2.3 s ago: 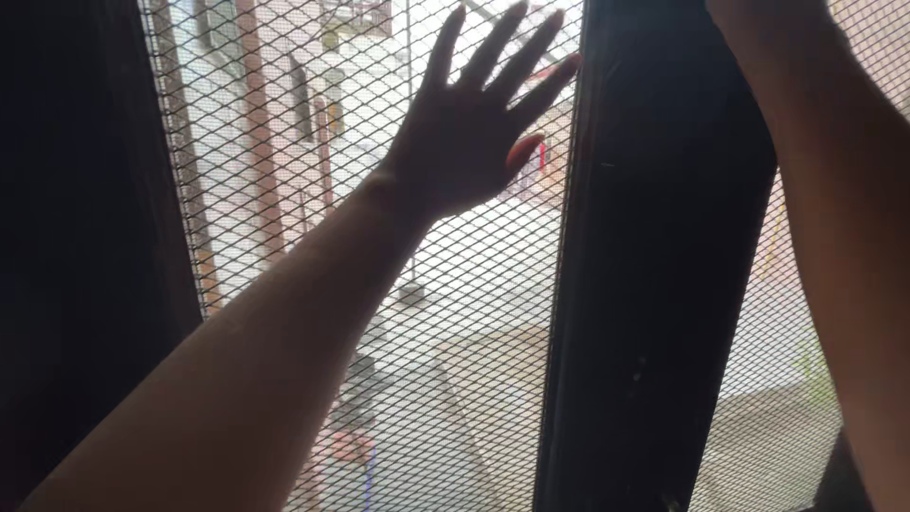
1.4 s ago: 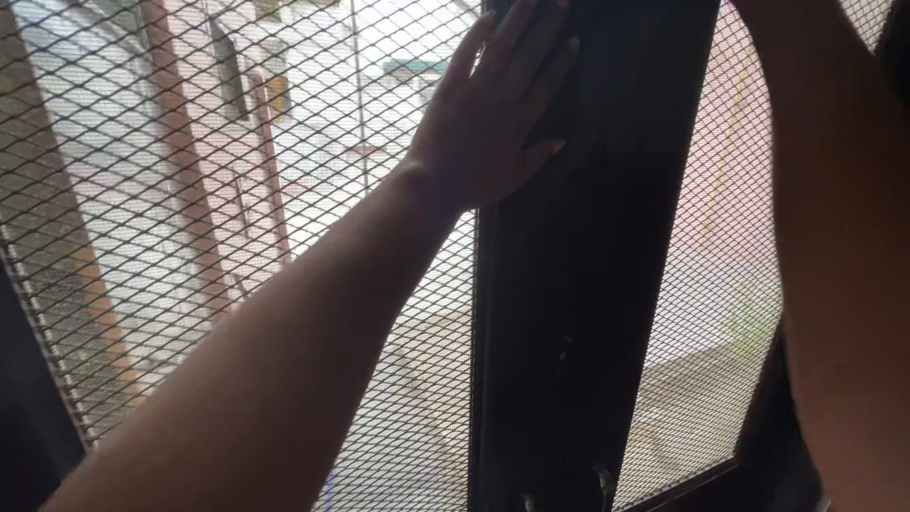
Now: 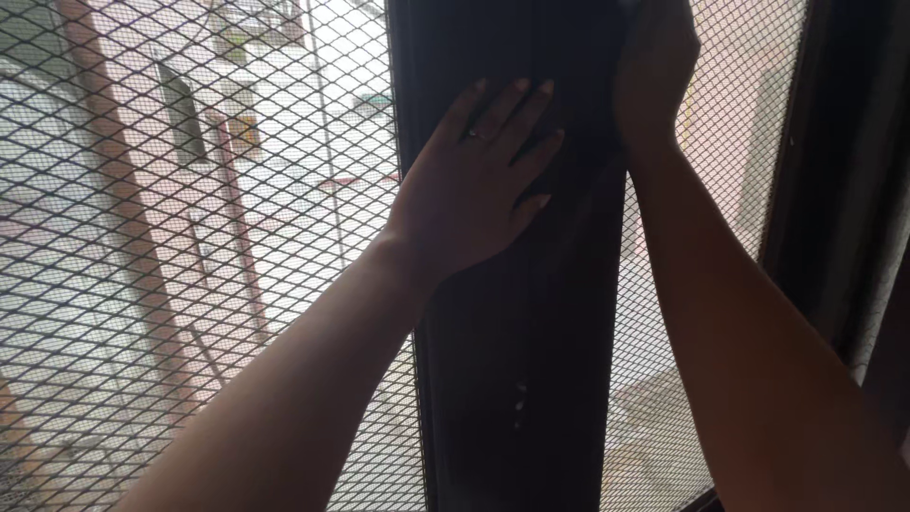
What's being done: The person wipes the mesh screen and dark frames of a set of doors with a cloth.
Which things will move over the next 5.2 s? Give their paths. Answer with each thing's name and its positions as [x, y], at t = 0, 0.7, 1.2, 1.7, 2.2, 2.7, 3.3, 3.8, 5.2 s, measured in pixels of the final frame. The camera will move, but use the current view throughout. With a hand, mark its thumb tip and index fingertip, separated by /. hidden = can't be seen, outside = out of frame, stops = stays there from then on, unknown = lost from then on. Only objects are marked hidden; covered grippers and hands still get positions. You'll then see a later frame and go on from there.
yellow and white cleaning cloth: [630, 9] [649, 135] [586, 281] [545, 371] [541, 426] [433, 323] [405, 294] [367, 414] [398, 315]
left hand: [548, 200]/[554, 129] [493, 343]/[502, 278] [458, 339]/[455, 279] [508, 405]/[499, 352] [513, 445]/[510, 387] [362, 395]/[324, 344] [314, 429]/[284, 382] [308, 434]/[279, 383] [255, 381]/[214, 325]
right hand: [641, 6]/[631, 18] [634, 154]/[655, 113] [584, 296]/[577, 269] [545, 390]/[549, 352] [521, 462]/[524, 423] [438, 356]/[436, 328] [361, 330]/[396, 275] [375, 436]/[373, 424] [376, 343]/[382, 314]

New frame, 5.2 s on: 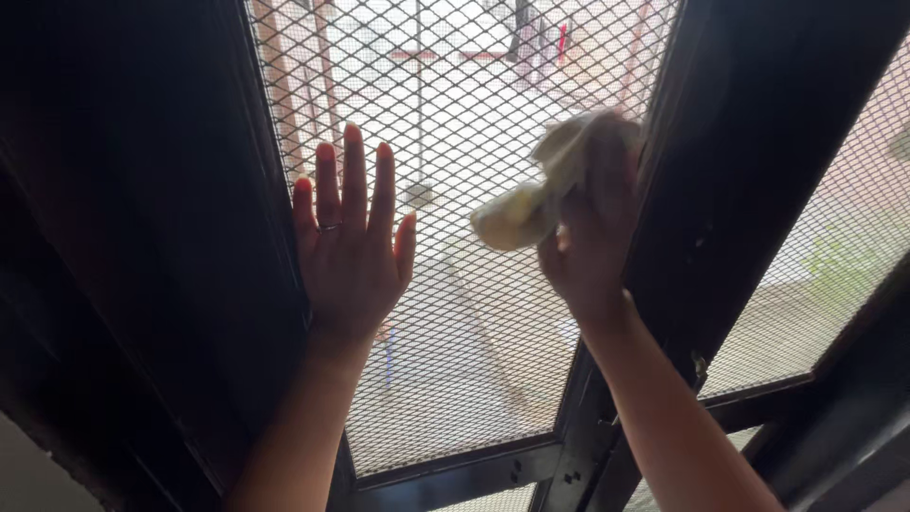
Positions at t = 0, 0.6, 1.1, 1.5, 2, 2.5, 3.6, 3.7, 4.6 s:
yellow and white cleaning cloth: [560, 171] [539, 126] [534, 134] [533, 141] [495, 212] [485, 280] [362, 133] [349, 165] [414, 380]
left hand: [408, 208]/[381, 144] [425, 198]/[397, 133] [424, 200]/[396, 138] [427, 204]/[400, 141] [445, 231]/[436, 172] [447, 262]/[446, 208] [367, 275]/[313, 200] [364, 276]/[311, 203] [418, 430]/[399, 376]
right hand: [531, 195]/[542, 167] [532, 138]/[531, 104] [522, 141]/[530, 112] [518, 148]/[523, 119] [494, 225]/[498, 227] [489, 293]/[480, 285] [373, 162]/[366, 130] [369, 188]/[363, 176] [379, 428]/[359, 384]

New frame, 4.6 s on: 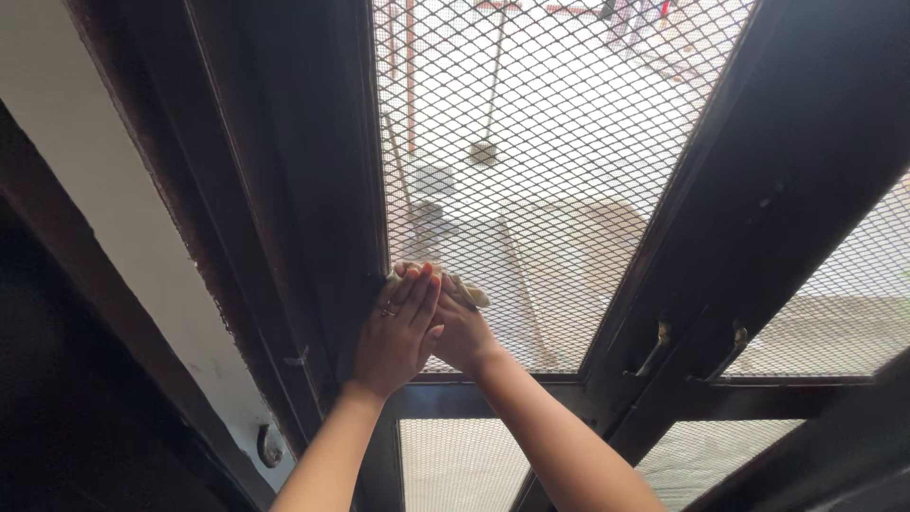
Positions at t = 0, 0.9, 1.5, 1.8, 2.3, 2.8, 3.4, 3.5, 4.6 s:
yellow and white cleaning cloth: [446, 284] [476, 73] [483, 180] [478, 238] [474, 322] [550, 196] [552, 174] [549, 202] [610, 208]
left hand: [442, 324]/[433, 275] [472, 185]/[448, 116] [493, 272]/[496, 219] [484, 320]/[491, 274] [476, 393]/[481, 348] [500, 303]/[501, 249] [562, 273]/[579, 221] [555, 297]/[572, 249] [587, 332]/[616, 277]
right hand: [411, 318]/[400, 276] [495, 81]/[489, 49] [452, 217]/[446, 179] [457, 272]/[449, 237] [459, 360]/[444, 324] [546, 205]/[545, 185] [526, 219]/[517, 188] [524, 238]/[510, 213] [618, 235]/[624, 197]

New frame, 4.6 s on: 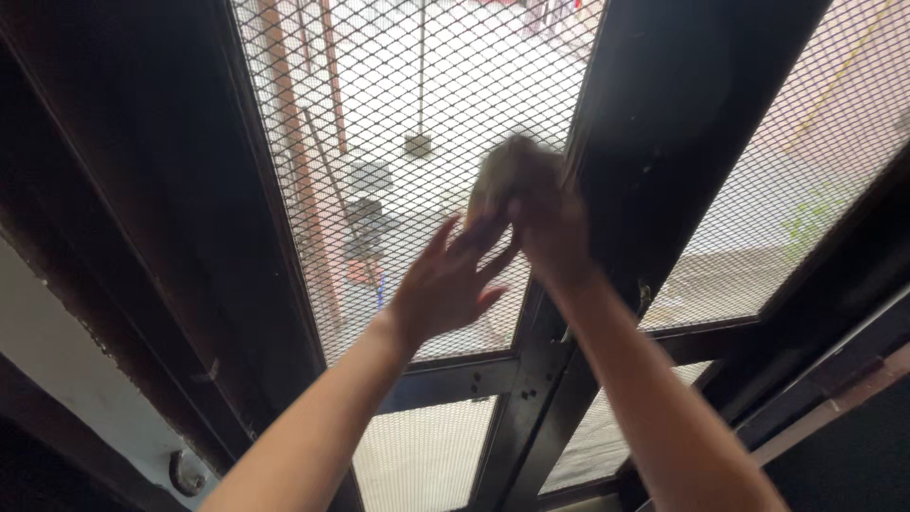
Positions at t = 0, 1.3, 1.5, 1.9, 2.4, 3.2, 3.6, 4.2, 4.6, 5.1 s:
yellow and white cleaning cloth: [512, 171] [511, 277] [506, 313] [489, 364] [492, 279] [475, 366] [421, 379] [345, 392] [343, 444] [287, 197]
left hand: [504, 294]/[524, 236] [540, 352]/[545, 302] [529, 385]/[531, 336] [513, 429]/[517, 382] [453, 370]/[464, 322] [424, 437]/[443, 391] [380, 460]/[390, 409] [307, 483]/[317, 429] [304, 495]/[309, 436] [296, 408]/[277, 360]
right hand: [522, 196]/[523, 159] [508, 303]/[510, 266] [495, 341]/[499, 304] [484, 394]/[482, 363] [495, 293]/[493, 281] [502, 384]/[491, 375] [432, 405]/[418, 396] [332, 414]/[328, 396] [358, 468]/[341, 455] [304, 149]/[298, 129]

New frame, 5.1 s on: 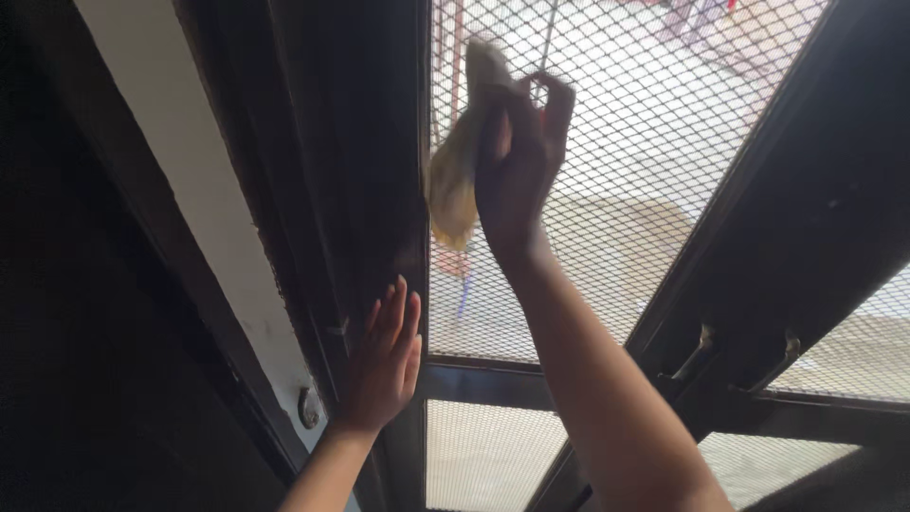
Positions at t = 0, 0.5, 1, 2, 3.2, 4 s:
yellow and white cleaning cloth: [464, 149] [477, 54] [448, 342] [855, 78] [709, 85] [638, 154]
left hand: [418, 342]/[417, 294] [425, 279]/[414, 226] [440, 336]/[425, 284] [612, 168]/[632, 103] [588, 108]/[586, 31] [589, 148]/[617, 85]
right hand: [488, 108]/[489, 89] [465, 117]/[433, 49] [427, 368]/[428, 337] [750, 101]/[791, 39] [654, 100]/[691, 34] [617, 169]/[634, 123]

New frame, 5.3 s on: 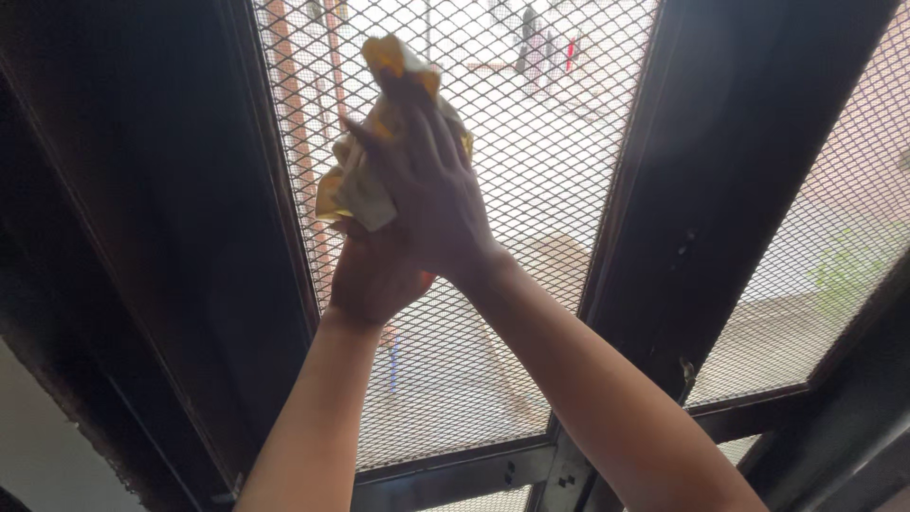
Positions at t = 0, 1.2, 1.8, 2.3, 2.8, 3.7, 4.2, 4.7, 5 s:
yellow and white cleaning cloth: [387, 137] [626, 6] [313, 7] [545, 10] [618, 32] outside [534, 15] [638, 31] [658, 51]
left hand: [440, 228]/[430, 171] [444, 228]/[421, 169] [439, 225]/[429, 176] [433, 227]/[421, 170] [404, 194]/[407, 137] [354, 153]/[326, 83] [326, 161]/[336, 100] [333, 160]/[336, 102] [339, 161]/[339, 100]
right hand: [344, 211]/[355, 113] [563, 45]/[574, 17] [293, 85]/[274, 7] [563, 4]/outside [601, 58]/[639, 10] [334, 29]/outside outside [664, 38]/[675, 1] [634, 87]/[654, 35]

